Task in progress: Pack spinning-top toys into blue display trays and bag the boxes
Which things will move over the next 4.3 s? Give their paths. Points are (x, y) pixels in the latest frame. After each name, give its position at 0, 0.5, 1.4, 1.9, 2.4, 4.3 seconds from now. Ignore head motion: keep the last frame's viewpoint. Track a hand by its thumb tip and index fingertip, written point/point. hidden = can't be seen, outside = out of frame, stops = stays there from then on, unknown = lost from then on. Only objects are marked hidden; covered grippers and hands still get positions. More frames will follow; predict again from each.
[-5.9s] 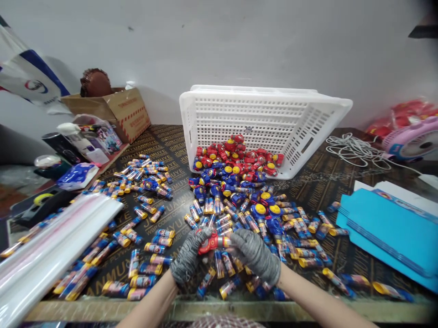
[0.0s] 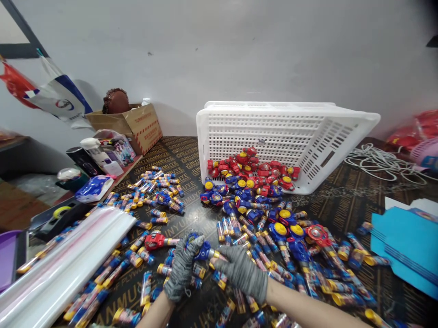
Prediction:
blue spinning-top toy: (198, 248) (191, 238) (173, 222) stops
blue spinning-top toy: hidden hidden (210, 198) (210, 217) (211, 253) (165, 226)
blue and yellow toy handle: (218, 256) (210, 249) (185, 231) (185, 231) (185, 231) hidden
right hand: (212, 254)/(217, 267) (209, 248)/(209, 256) (217, 239)/(218, 231) (239, 231)/(237, 221) (228, 261)/(225, 248) (244, 229)/(239, 220)

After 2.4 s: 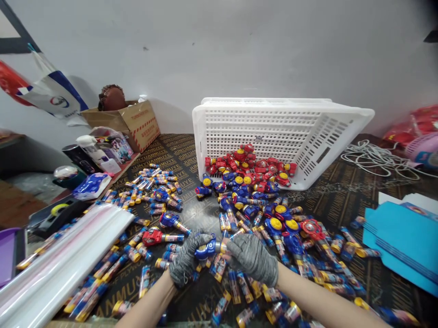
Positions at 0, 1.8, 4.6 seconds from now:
blue spinning-top toy: (207, 248) (162, 223) hidden
left hand: (210, 234)/(212, 240) (214, 211)/(214, 211) (192, 200)/(191, 197)
right hand: (223, 255)/(221, 243) (240, 225)/(236, 216) (276, 226)/(273, 218)

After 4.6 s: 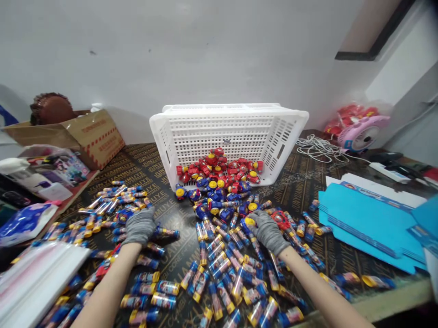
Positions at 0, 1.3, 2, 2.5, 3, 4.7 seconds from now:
left hand: (162, 216)/(160, 212) (167, 229)/(166, 220) (216, 226)/(216, 215) (200, 194)/(201, 189) (195, 212)/(191, 201) (175, 200)/(173, 193)
right hand: (250, 224)/(247, 216) (271, 218)/(274, 209) (256, 212)/(257, 199) (217, 208)/(213, 205) (201, 224)/(199, 214) (227, 224)/(225, 227)

